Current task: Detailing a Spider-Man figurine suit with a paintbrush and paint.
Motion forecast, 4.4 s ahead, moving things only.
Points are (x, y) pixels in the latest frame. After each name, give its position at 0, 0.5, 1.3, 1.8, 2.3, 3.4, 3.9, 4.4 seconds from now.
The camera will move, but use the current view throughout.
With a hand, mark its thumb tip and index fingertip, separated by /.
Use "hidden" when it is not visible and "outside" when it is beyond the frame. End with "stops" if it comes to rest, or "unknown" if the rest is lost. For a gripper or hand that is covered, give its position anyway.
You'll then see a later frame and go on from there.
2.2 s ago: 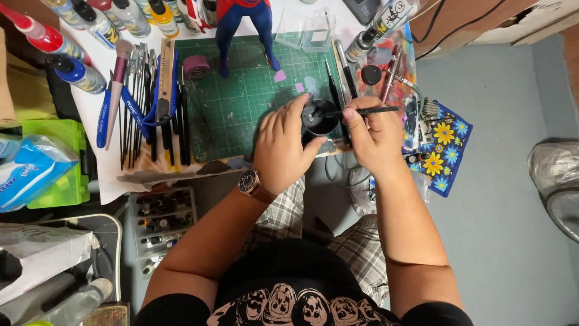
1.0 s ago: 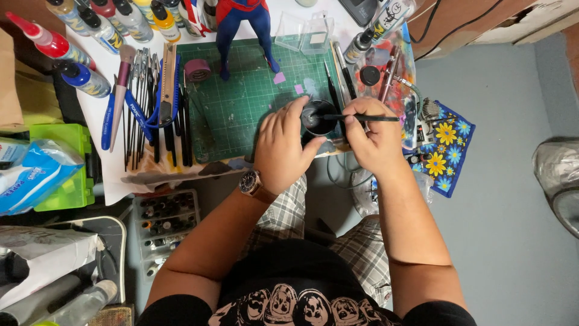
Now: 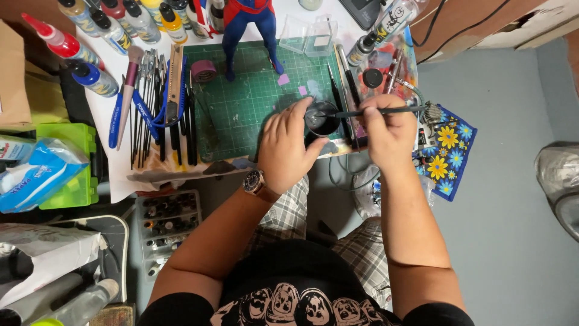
Spider-Man figurine: (250, 16) (250, 16) (250, 16) (250, 16) (250, 16) outside outside (339, 206)
dark-handled fine paintbrush: (373, 111) (386, 106) (398, 93) (405, 93) (413, 98) (442, 154) (463, 172) (546, 308)
left hand: (327, 140)/(308, 100) (326, 140)/(308, 99) (327, 139)/(309, 99) (326, 139)/(309, 100) (327, 141)/(308, 99) (243, 36)/(236, 1) (247, 47)/(227, 2) (284, 208)/(305, 207)
right hand: (371, 106)/(365, 107) (392, 97)/(382, 102) (408, 82)/(396, 87) (413, 84)/(400, 88) (428, 89)/(414, 93) (463, 158)/(446, 148) (469, 175)/(475, 165) (540, 322)/(555, 313)

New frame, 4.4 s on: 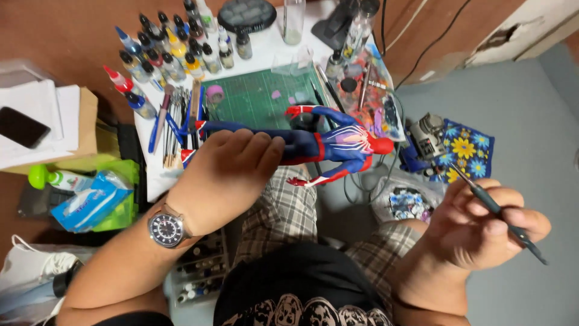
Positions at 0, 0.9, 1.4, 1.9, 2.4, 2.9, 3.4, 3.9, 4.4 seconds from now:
Spider-Man figurine: (306, 147) (331, 199) (353, 153) (327, 192) (324, 192) (325, 219) (332, 222) (336, 225) (339, 226)
dark-handled fine paintbrush: (497, 211) (415, 229) (451, 223) (411, 257) (446, 264) (425, 252) (412, 267) (414, 268) (417, 267)
left hand: (264, 151)/(278, 145) (295, 189)/(295, 194) (293, 232)/(286, 230) (357, 217)/(348, 186) (345, 229)/(339, 203) (347, 265)/(344, 217) (346, 267)/(348, 227) stops
right hand: (493, 222)/(507, 215) (364, 233)/(392, 237) (384, 221)/(432, 230) (361, 251)/(385, 255) (434, 314)/(426, 278) (431, 263)/(433, 242) (400, 261)/(406, 251) (392, 253)/(397, 246) (390, 247)/(394, 243)

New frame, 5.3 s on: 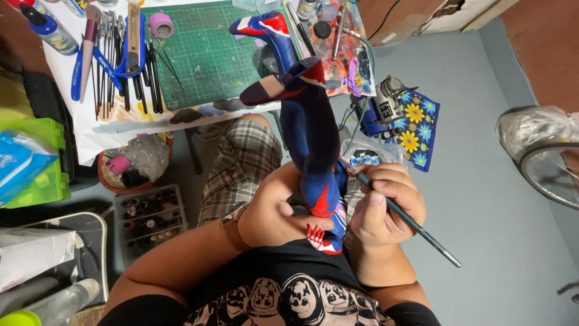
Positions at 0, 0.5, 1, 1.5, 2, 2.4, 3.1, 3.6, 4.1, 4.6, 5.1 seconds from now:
left hand: (334, 216)/(335, 172) (333, 216)/(333, 172) (328, 216)/(329, 174) (333, 218)/(334, 172) (336, 218)/(337, 174) (329, 205)/(336, 176) (331, 216)/(331, 176) stops

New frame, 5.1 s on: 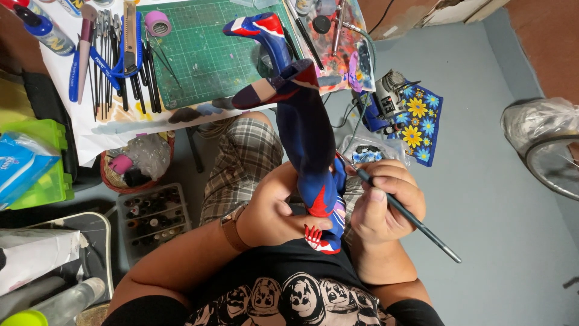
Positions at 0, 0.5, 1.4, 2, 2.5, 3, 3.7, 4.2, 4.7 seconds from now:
Spider-Man figurine: (316, 177) (316, 177) (306, 162) (224, 119) (214, 76) (219, 70) (294, 120) (314, 149) (312, 153)
dark-handled fine paintbrush: (399, 208) (400, 209) (404, 198) (333, 45) (317, 35) (331, 32) (386, 131) (415, 151) (414, 156)
left hand: (331, 215)/(335, 170) (333, 220)/(333, 164) (331, 206)/(328, 169) (263, 167)/(247, 141) (236, 107)/(228, 98) (228, 113)/(235, 102) (277, 165)/(287, 152) (302, 187)/(299, 184) (289, 189)/(282, 182)
right hand: (375, 189)/(376, 185) (376, 191)/(376, 186) (383, 182)/(384, 174) (314, 48)/(314, 41) (296, 45)/(294, 40) (312, 38)/(309, 36) (356, 142)/(357, 133) (367, 159)/(371, 154) (365, 161)/(366, 158)

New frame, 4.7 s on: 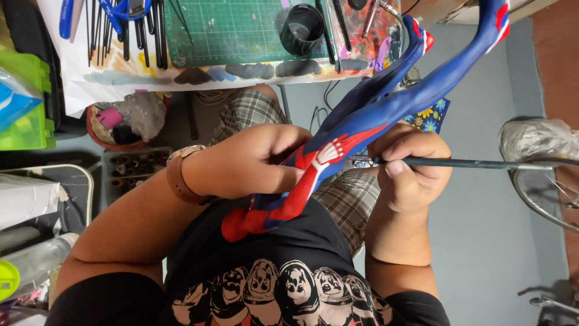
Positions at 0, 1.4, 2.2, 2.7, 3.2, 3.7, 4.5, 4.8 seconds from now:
Spider-Man figurine: (337, 143) (252, 87) (258, 85) (297, 120) (306, 124) stops
dark-handled fine paintbrush: (448, 163) (387, 51) (394, 55) (406, 141) (408, 151) (404, 156) stops
left hand: (305, 179)/(297, 169) (245, 130)/(239, 141) (250, 128)/(248, 139) (273, 161)/(242, 148) (287, 159)/(257, 154) (289, 162)/(264, 155) (290, 162)/(269, 157) (290, 162)/(269, 157)
right hand: (392, 161)/(391, 157) (364, 39)/(363, 38) (367, 43)/(370, 44) (355, 143)/(356, 138) (348, 145)/(350, 142) (346, 146)/(346, 145) stops

